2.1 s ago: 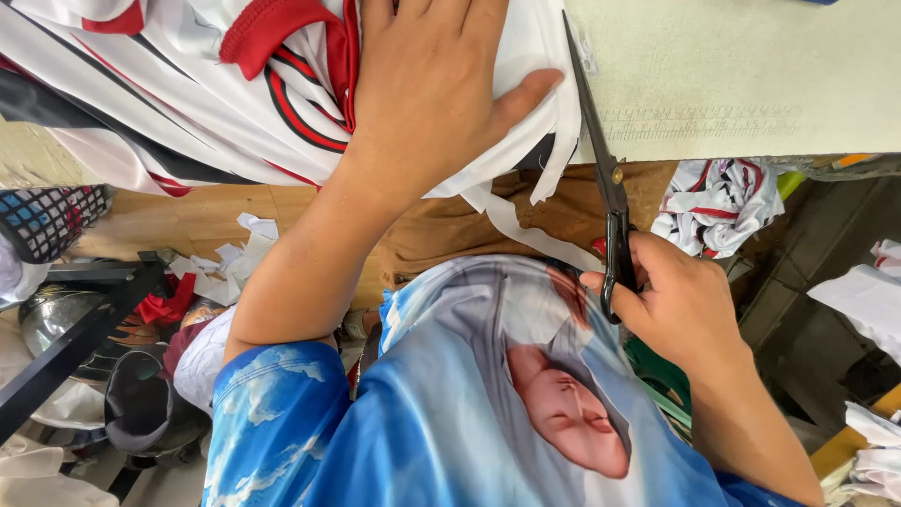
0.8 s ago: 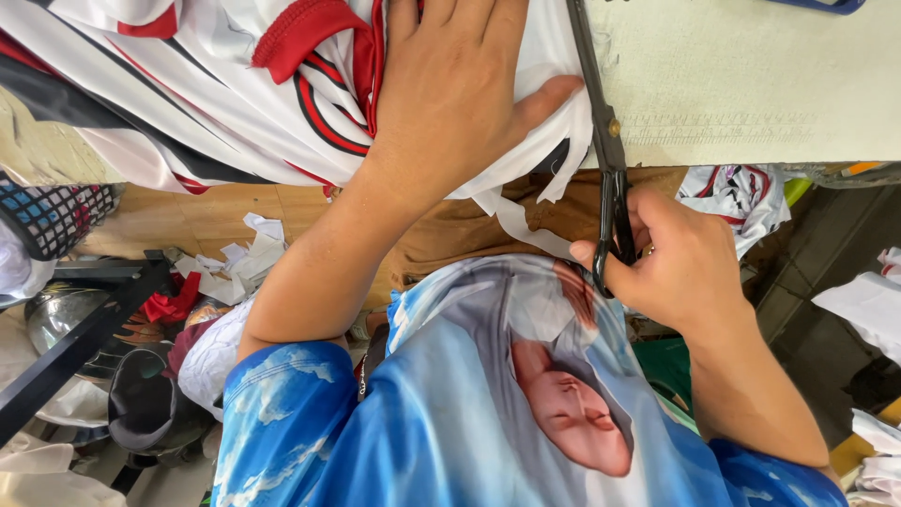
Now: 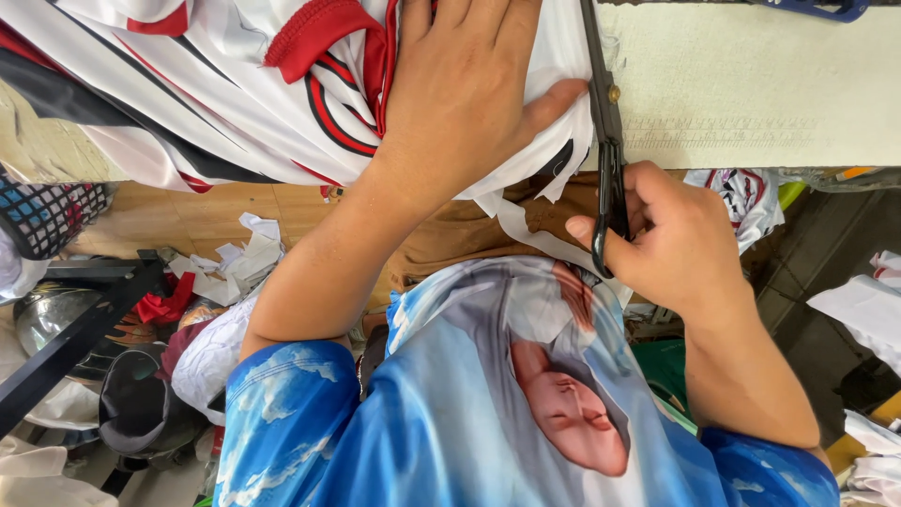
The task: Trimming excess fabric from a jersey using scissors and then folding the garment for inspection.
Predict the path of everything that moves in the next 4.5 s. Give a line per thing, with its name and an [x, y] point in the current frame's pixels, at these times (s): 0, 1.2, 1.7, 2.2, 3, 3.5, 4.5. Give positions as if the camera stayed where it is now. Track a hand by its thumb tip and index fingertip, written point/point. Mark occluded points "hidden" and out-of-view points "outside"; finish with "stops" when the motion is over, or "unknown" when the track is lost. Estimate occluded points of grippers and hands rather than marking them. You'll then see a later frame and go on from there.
large black tailor scissors: [607, 107] [734, 105] [886, 39] [896, 32] [740, 218] [665, 210] [675, 202]
white jersey with red and black trim: [335, 87] [365, 97] [349, 72] [325, 108] [393, 159] [386, 168] [383, 131]
left hand: [583, 79]/outside [570, 172]/[574, 146] [454, 75]/outside outside [530, 187]/[583, 149] [505, 189]/[558, 191] [513, 186]/[574, 143]
right hand: [576, 223]/[622, 206] [692, 212]/[686, 197] [824, 149]/[813, 144] [850, 140]/[817, 141] [832, 341]/[743, 281] [771, 317]/[705, 269] [729, 307]/[683, 270]

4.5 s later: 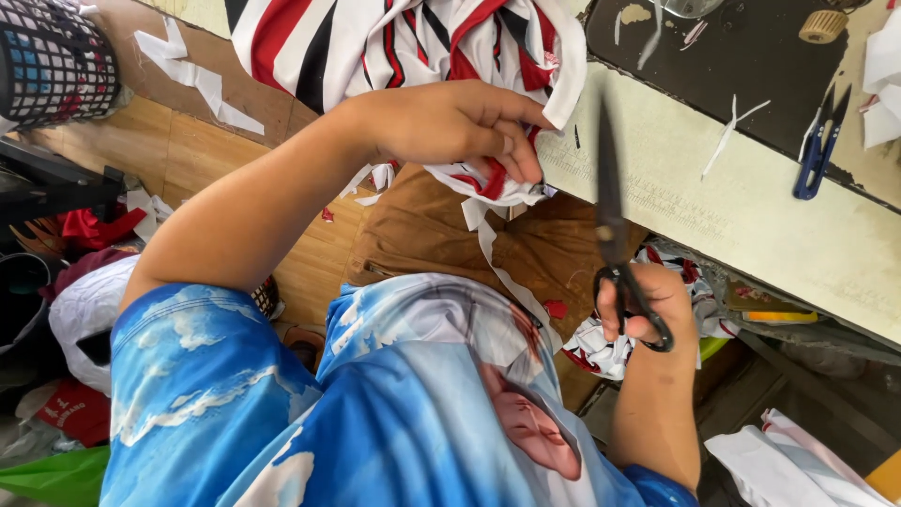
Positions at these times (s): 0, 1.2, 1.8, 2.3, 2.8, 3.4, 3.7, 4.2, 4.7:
large black tailor scissors: [611, 234] [579, 219] [572, 222] [592, 208] [618, 229] [623, 212] [636, 203] [601, 217] [552, 222]
white jersey with red and black trim: [415, 63] [395, 65] [385, 67] [387, 71] [406, 65] [392, 65] [389, 66] [391, 39] [389, 38]
left hand: [495, 150]/[550, 143] [536, 49]/[517, 56] [537, 53]/[525, 63] [518, 60]/[534, 55] [538, 133]/[546, 115] [533, 130]/[540, 113] [541, 153]/[537, 121] [483, 89]/[485, 90] [449, 52]/[453, 61]
right hand: [631, 329]/[604, 301] [591, 307]/[568, 288] [616, 305]/[564, 294] [591, 297]/[564, 283] [601, 319]/[655, 308] [637, 303]/[645, 287] [612, 295]/[635, 286] [574, 313]/[576, 285] [526, 310]/[573, 293]

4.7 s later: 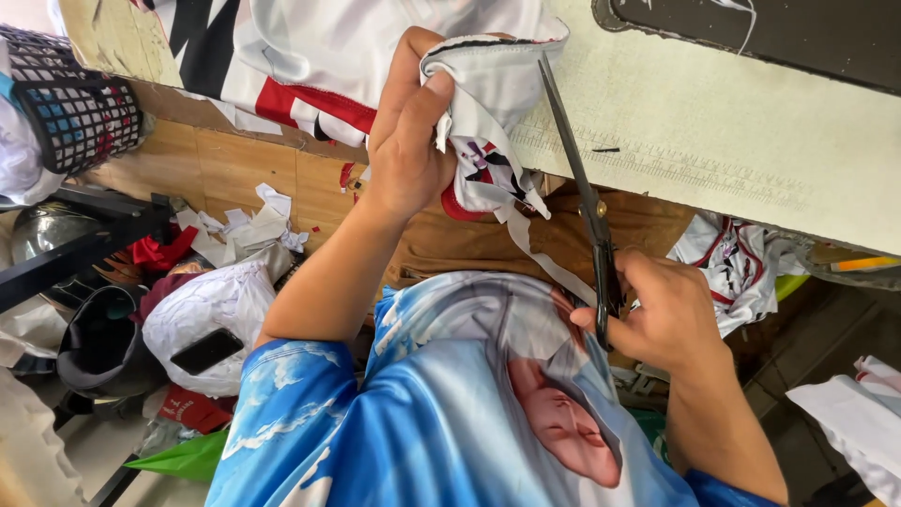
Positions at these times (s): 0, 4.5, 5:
large black tailor scissors: [594, 211] [619, 272] [617, 242]
right hand: [575, 315]/[627, 287] [600, 363]/[607, 320] [593, 341]/[632, 315]

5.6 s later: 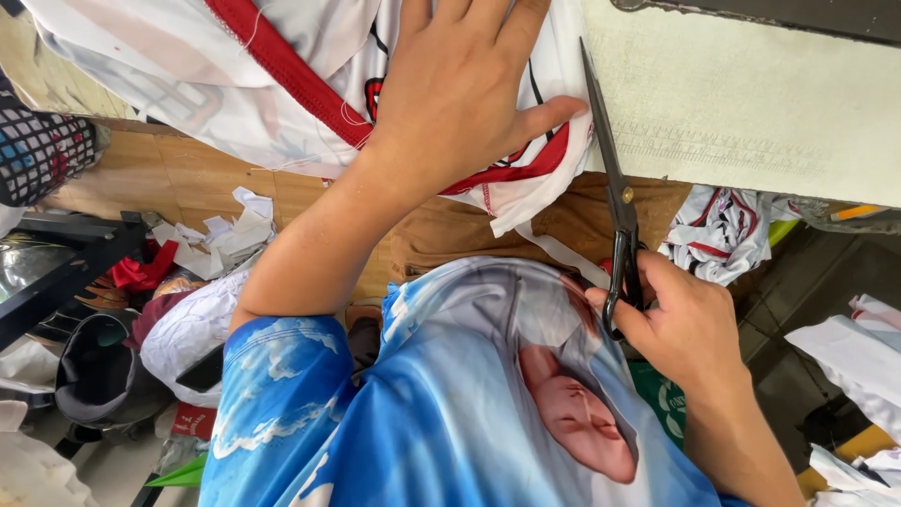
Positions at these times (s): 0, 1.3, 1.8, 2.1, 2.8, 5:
large black tailor scissors: [622, 199] [611, 160] [603, 150] [598, 134] [760, 138] outside
white jersey with red and black trim: [338, 87] [330, 83] [329, 82] [326, 82] [318, 41] [476, 78]
left hand: [582, 101]/outside [565, 75]/outside [571, 74]/outside [569, 74]/outside [574, 82]/[566, 14] unknown
right hand: [594, 294]/[641, 294] [587, 267]/[647, 260] [578, 259]/[626, 254] [570, 245]/[620, 229] [672, 238]/[666, 220] [709, 56]/outside

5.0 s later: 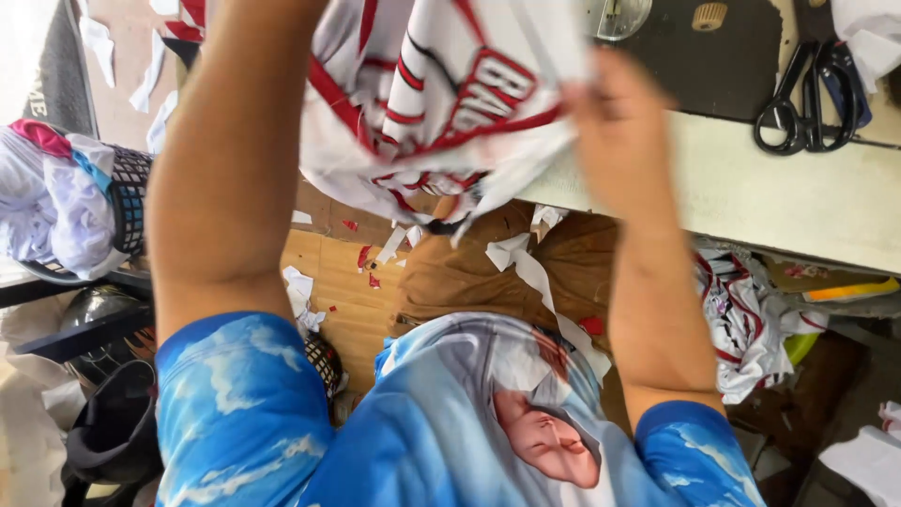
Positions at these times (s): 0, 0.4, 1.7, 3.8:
white jersey with red and black trim: [429, 106] [463, 112] [459, 139] hidden
right hand: [568, 95]/[567, 58] [707, 123]/[695, 59] [640, 150]/[628, 148] [582, 173]/[604, 143]

